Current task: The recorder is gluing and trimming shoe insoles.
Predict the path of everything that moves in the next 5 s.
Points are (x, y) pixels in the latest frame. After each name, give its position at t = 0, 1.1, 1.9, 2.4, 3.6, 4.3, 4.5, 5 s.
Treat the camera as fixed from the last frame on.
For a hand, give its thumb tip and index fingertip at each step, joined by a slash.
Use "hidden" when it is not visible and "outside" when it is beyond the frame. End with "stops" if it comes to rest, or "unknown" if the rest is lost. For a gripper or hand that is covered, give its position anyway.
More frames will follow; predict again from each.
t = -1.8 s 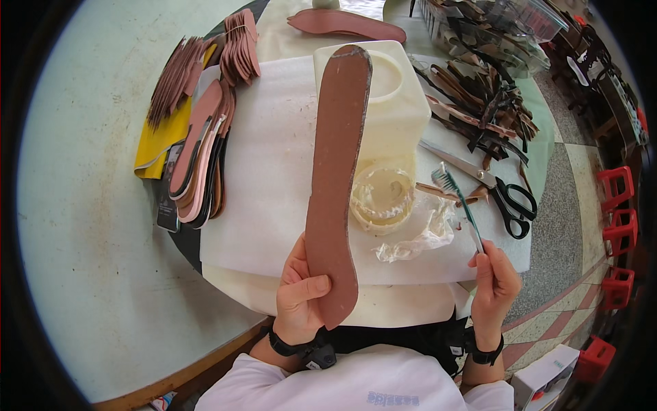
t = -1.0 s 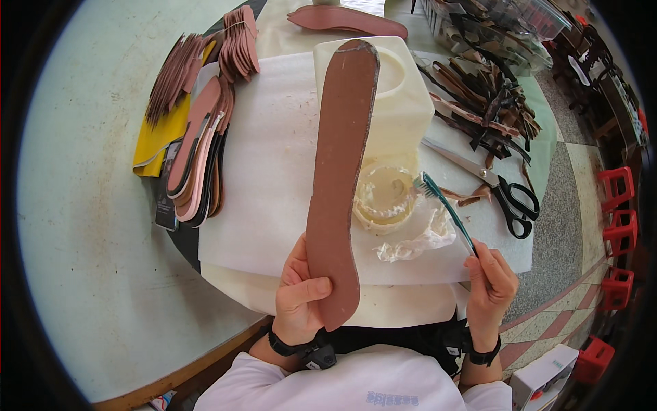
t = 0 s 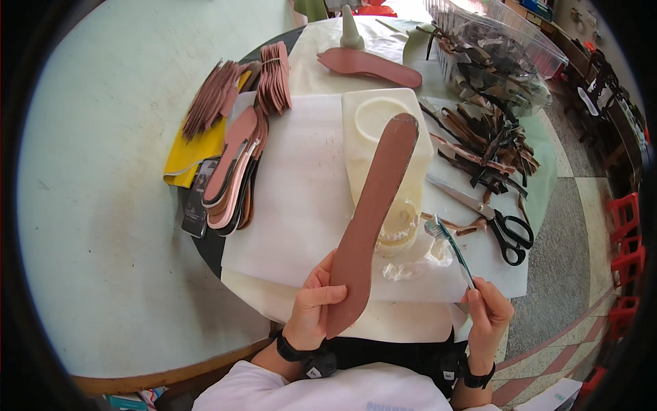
pinkish-brown insole: (370, 221) (378, 229) (379, 230) (383, 231) (396, 243) stops
teal and white toothbrush: (458, 257) (420, 269) (433, 273) (428, 274) (454, 263) (493, 227) (495, 220) (503, 232)
left hand: (345, 286)/(355, 244) (333, 300)/(365, 257) (342, 293)/(368, 248) (350, 289)/(375, 246) (352, 294)/(385, 258) (347, 300)/(383, 270) (348, 301)/(382, 270) (356, 300)/(380, 261)
right hand: (473, 292)/(472, 279) (446, 290)/(454, 279) (450, 298)/(457, 284) (456, 298)/(463, 284) (474, 285)/(481, 269) (506, 266)/(516, 247) (510, 264)/(520, 245) (507, 276)/(498, 262)

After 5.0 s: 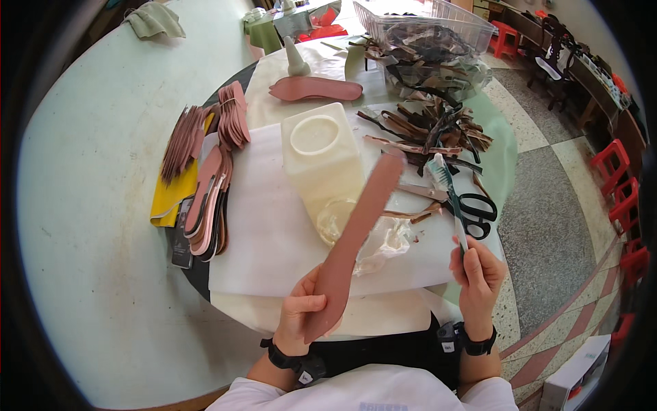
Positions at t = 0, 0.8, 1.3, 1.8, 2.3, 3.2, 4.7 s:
pinkish-brown insole: (351, 245) (283, 231) (291, 234) (300, 236) (304, 239) (337, 238) (285, 162)
teal and white toothbrush: (456, 211) (398, 240) (377, 239) (373, 242) (364, 243) (370, 247) (397, 217)
left hand: (322, 298)/(341, 261) (291, 289)/(280, 270) (292, 293)/(281, 275) (296, 295)/(286, 276) (298, 295)/(289, 274) (317, 298)/(305, 281) (287, 220)/(275, 195)
right hand: (470, 252)/(458, 241) (428, 276)/(425, 268) (411, 267)/(412, 254) (410, 273)/(407, 255) (396, 280)/(386, 262) (394, 280)/(378, 264) (457, 240)/(439, 222)

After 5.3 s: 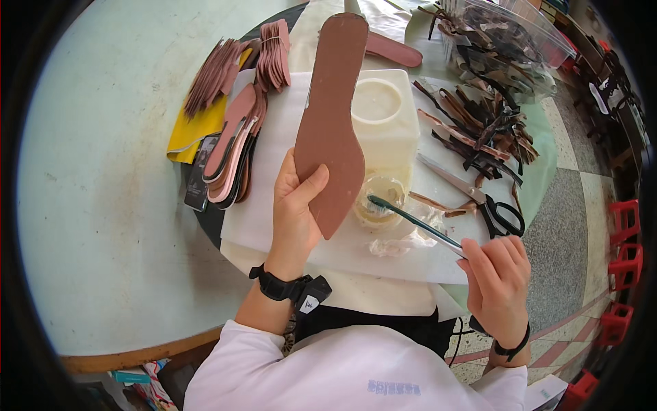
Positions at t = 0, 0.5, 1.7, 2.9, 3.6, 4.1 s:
pinkish-brown insole: (330, 123) (312, 123) (362, 157) (382, 171) (385, 171) (400, 185)
teal and white toothbrush: (421, 225) (429, 208) (436, 214) stops
long black trim strip: hidden hidden (492, 125) (549, 133) (518, 105) (501, 110)
left hand: (325, 168)/(323, 143) (308, 172)/(305, 145) (331, 226)/(333, 183) (342, 226)/(344, 191) (342, 224)/(344, 194) (354, 232)/(358, 204)
right hand: (465, 263)/(470, 244) (471, 239)/(474, 222) (503, 219)/(504, 213) (567, 125)/(569, 118) (523, 79)/(519, 76) (507, 89)/(509, 93)

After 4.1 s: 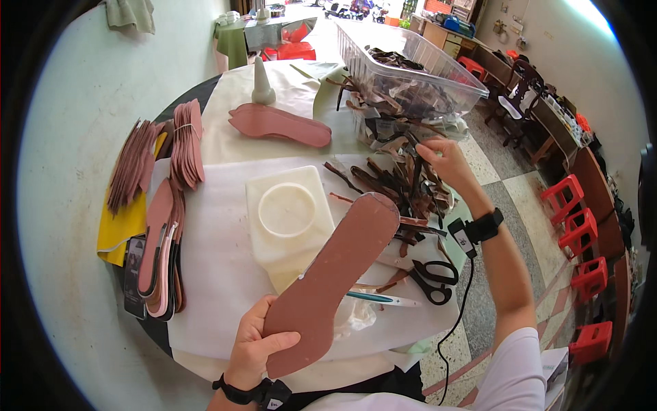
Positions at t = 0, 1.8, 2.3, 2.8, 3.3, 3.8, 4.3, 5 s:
pinkish-brown insole: (328, 282) (323, 285) (308, 289) (316, 283) (312, 276) (292, 287) (294, 287) (290, 274)
long black trim strip: (416, 171) (492, 116) (508, 129) (442, 92) (353, 178) stops
left hand: (296, 334)/(293, 306) (297, 328)/(297, 294) (291, 327)/(291, 294) (291, 328)/(291, 296) (281, 337)/(282, 305) (265, 331)/(264, 306) (266, 330)/(262, 304) (267, 324)/(267, 297)

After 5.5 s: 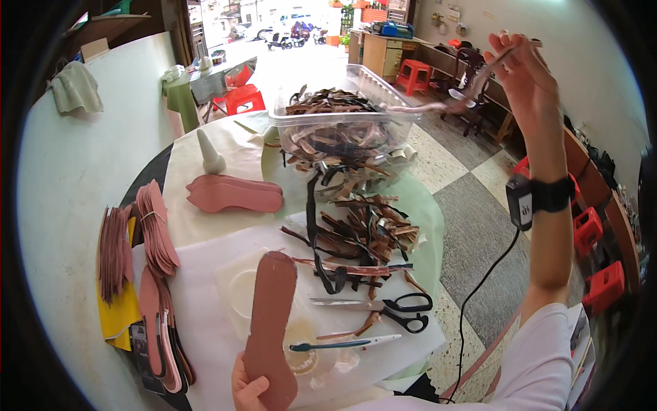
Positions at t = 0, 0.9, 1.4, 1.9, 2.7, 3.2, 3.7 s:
pinkish-brown insole: (269, 331) (361, 348) (366, 348) (362, 340) (360, 346) (371, 349) (367, 353)
pinkish-brown trim strip: (467, 95) (410, 373) (407, 391) (408, 390) (405, 389) (406, 388) (405, 397)
left hand: (267, 378)/(262, 348) (387, 383)/(378, 372) (388, 381)/(388, 379) (385, 377)/(383, 378) (388, 381)/(388, 382) (392, 384)/(390, 385) (387, 388)/(386, 390)
right hand: (525, 39)/(504, 28) (413, 384)/(406, 381) (397, 395)/(402, 388) (408, 383)/(403, 378) (412, 392)/(400, 392) stops

